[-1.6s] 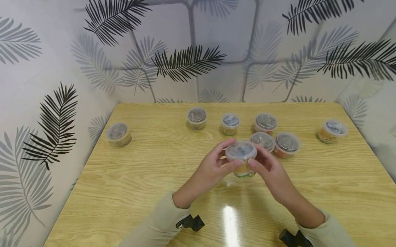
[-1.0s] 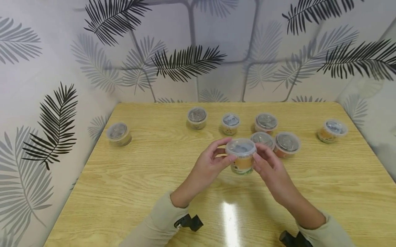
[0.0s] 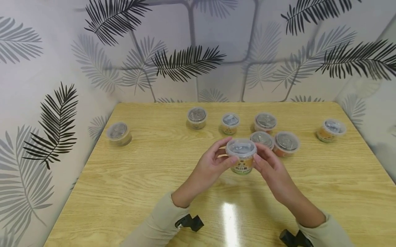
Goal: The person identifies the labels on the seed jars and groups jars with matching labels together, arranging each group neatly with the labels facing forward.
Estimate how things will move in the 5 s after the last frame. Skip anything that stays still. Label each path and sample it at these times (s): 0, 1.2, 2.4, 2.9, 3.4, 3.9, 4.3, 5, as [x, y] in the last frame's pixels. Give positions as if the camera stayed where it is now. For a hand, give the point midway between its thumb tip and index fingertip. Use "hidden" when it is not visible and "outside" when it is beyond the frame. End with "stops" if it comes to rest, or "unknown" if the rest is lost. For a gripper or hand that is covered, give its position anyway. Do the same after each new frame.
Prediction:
small seed jar with orange label: [241, 156] [242, 160] [243, 168] [262, 156] [305, 126] [318, 123] [310, 126] [316, 129]
left hand: [233, 146] [238, 152] [239, 161] [236, 148] [246, 128] [254, 120] [262, 117] [264, 120]
right hand: [249, 148] [248, 152] [241, 163] [257, 150] [296, 121] [305, 119] [299, 124] [304, 128]

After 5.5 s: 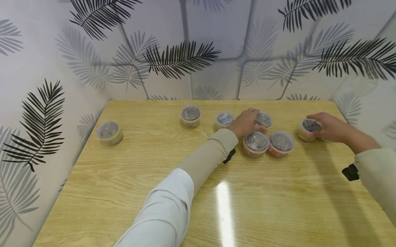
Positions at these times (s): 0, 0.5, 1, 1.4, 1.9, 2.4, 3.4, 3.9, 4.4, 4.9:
wide seed jar with red label: [262, 121] [262, 122] [266, 114] [263, 114] [239, 145] [228, 154] [232, 159] [232, 155] [233, 155] [231, 151]
left hand: [259, 120] [259, 120] [263, 111] [258, 109] [236, 136] [227, 146] [227, 151] [224, 148] [225, 149] [224, 144]
right hand: [299, 126] [300, 126] [297, 113] [277, 113] [246, 140] [237, 147] [237, 152] [240, 149] [241, 150] [238, 146]

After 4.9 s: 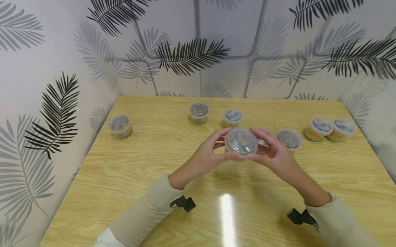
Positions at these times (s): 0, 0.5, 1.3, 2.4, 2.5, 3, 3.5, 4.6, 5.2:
wide seed jar with red label: [241, 144] [237, 136] [236, 139] [237, 140] [237, 140] [237, 141] [236, 141] [238, 144] [238, 144]
left hand: [234, 139] [231, 131] [230, 135] [231, 137] [232, 137] [232, 137] [230, 135] [224, 115] [225, 111]
right hand: [247, 141] [243, 133] [239, 135] [239, 138] [238, 138] [237, 139] [237, 134] [234, 116] [235, 109]

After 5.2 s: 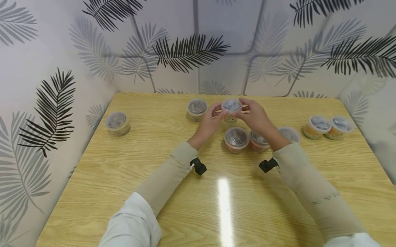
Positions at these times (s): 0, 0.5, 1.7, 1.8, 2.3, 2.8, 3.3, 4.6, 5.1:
small seed jar with orange label: [231, 110] [233, 110] [238, 127] [239, 129] [240, 132] [263, 129] [325, 115] hidden hidden
left hand: [224, 108] [225, 107] [231, 122] [232, 124] [234, 127] [227, 117] [204, 109] stops
right hand: [234, 107] [236, 106] [237, 121] [237, 123] [238, 127] [257, 125] [314, 111] unknown

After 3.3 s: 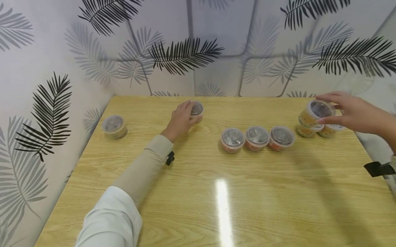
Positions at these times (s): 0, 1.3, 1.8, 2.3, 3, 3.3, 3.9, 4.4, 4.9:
small seed jar with orange label: [316, 114] hidden hidden [350, 128] stops
seed jar with pale label: [195, 112] [195, 111] [195, 110] [194, 111] [192, 122] [192, 129] [200, 137] [212, 139] [211, 138]
left hand: [200, 111] [198, 112] [198, 112] [198, 112] [196, 123] [196, 128] [204, 135] [214, 138] [209, 135]

